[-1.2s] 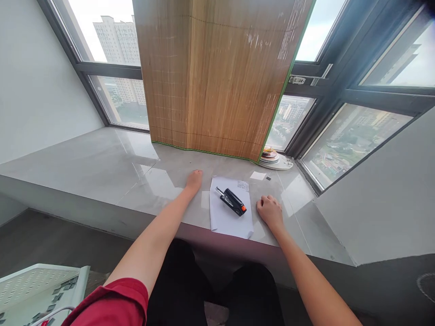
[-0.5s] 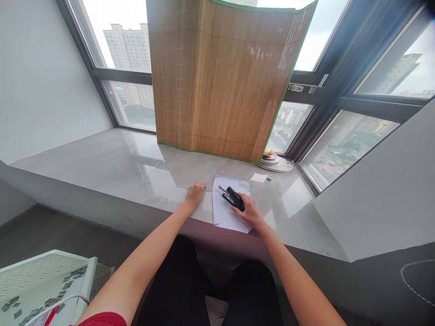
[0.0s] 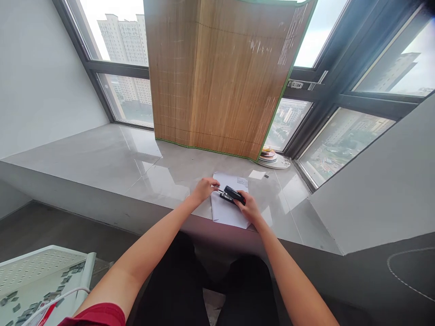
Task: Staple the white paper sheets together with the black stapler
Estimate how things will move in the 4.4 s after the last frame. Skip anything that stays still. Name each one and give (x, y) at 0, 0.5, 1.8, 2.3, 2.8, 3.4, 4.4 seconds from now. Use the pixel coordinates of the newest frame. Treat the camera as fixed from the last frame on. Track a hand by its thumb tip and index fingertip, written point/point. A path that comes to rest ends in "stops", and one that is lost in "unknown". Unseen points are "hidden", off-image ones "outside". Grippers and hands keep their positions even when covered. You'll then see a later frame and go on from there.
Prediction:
black stapler: (233, 196) (233, 196) (232, 196) (231, 195) (235, 195) (264, 191) (264, 191)
left hand: (217, 189)/(221, 188) (220, 193)/(224, 193) (197, 184)/(194, 177) (196, 184)/(194, 178) (213, 184)/(213, 183) (210, 184)/(213, 182) (209, 183)/(213, 184)
right hand: (235, 200)/(233, 194) (235, 200)/(233, 194) (234, 200)/(234, 193) (233, 199)/(233, 192) (236, 200)/(236, 193) (264, 193)/(266, 189) (264, 194)/(265, 190)

